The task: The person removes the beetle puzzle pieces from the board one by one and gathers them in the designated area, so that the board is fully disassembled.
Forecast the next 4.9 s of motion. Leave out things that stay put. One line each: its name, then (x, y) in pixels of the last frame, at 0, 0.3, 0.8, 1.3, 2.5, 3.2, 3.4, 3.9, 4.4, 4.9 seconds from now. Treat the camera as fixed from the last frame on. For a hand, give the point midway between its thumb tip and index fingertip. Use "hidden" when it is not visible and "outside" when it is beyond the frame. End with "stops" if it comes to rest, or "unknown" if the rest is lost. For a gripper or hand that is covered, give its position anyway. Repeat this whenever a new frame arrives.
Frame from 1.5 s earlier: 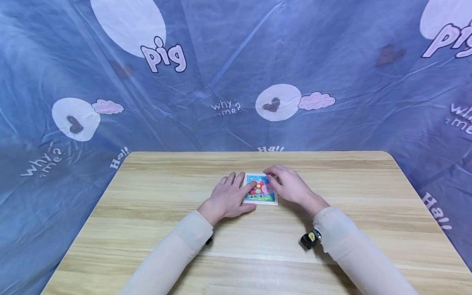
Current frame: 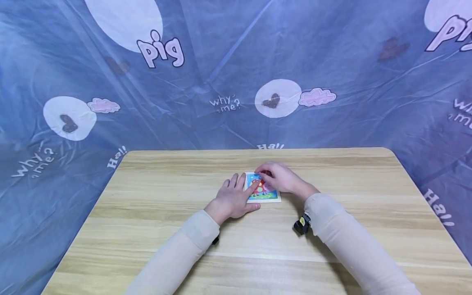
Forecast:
blue puzzle corner piece with yellow-red tab: (251, 177) (251, 177) (251, 177) (251, 177) (252, 176) (252, 177) (252, 177) (266, 169) (279, 169) (290, 170)
right hand: (263, 175) (259, 178) (256, 178) (258, 177) (257, 174) (255, 176) (256, 176) (270, 165) (284, 166) (293, 167)

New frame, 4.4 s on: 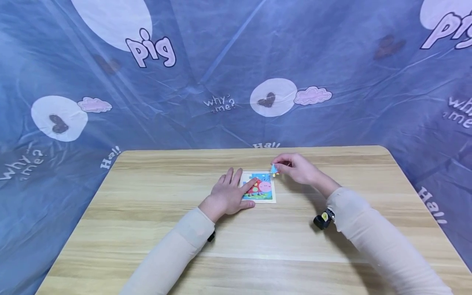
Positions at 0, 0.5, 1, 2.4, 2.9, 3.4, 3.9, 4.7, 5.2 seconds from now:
blue puzzle corner piece with yellow-red tab: (274, 170) (284, 171) (284, 170) (284, 170) hidden hidden hidden hidden hidden
left hand: (261, 192) (262, 194) (262, 194) (265, 194) (269, 195) (270, 196) unknown
right hand: (280, 166) (289, 167) (289, 166) (288, 165) (277, 168) (266, 173) (260, 177) stops

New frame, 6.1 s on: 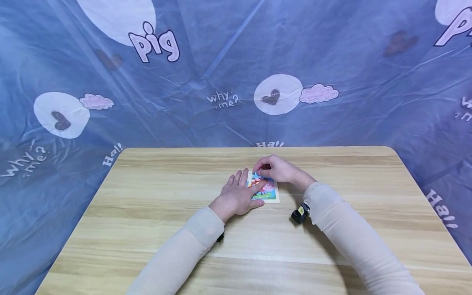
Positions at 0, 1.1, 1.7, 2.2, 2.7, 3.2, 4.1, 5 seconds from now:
blue puzzle edge piece with red tips: (257, 175) (267, 171) (280, 168) (292, 166) (299, 167) stops
right hand: (260, 173) (269, 167) (285, 165) (296, 164) (304, 164) stops

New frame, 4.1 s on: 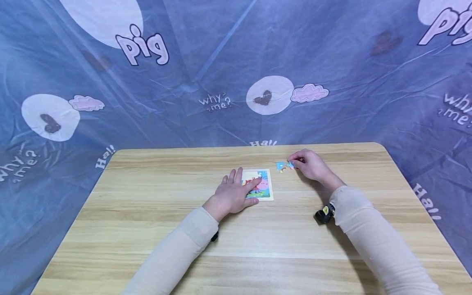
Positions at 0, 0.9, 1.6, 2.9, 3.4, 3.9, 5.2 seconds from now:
right hand: (296, 161) (297, 162) (291, 164) (266, 180) (266, 182) (266, 182) (269, 174)

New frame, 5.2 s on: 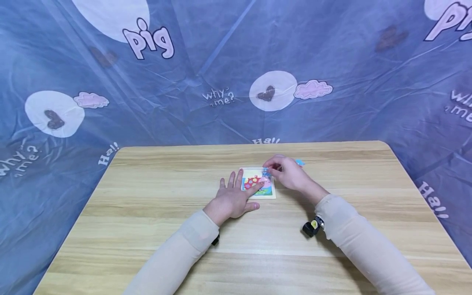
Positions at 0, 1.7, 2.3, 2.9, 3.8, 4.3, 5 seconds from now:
blue puzzle corner piece with white spots: (266, 172) (297, 166) (308, 166) stops
right hand: (271, 170) (302, 161) (314, 159) stops

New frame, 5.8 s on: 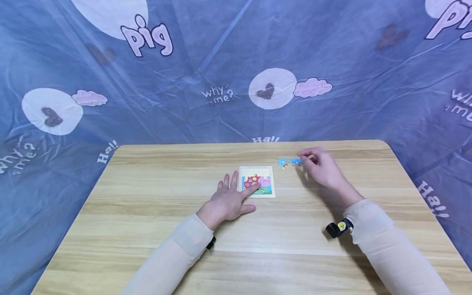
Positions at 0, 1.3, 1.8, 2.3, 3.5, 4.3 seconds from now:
right hand: (307, 157) (259, 170) (254, 175) (254, 178) (252, 177) (249, 179)

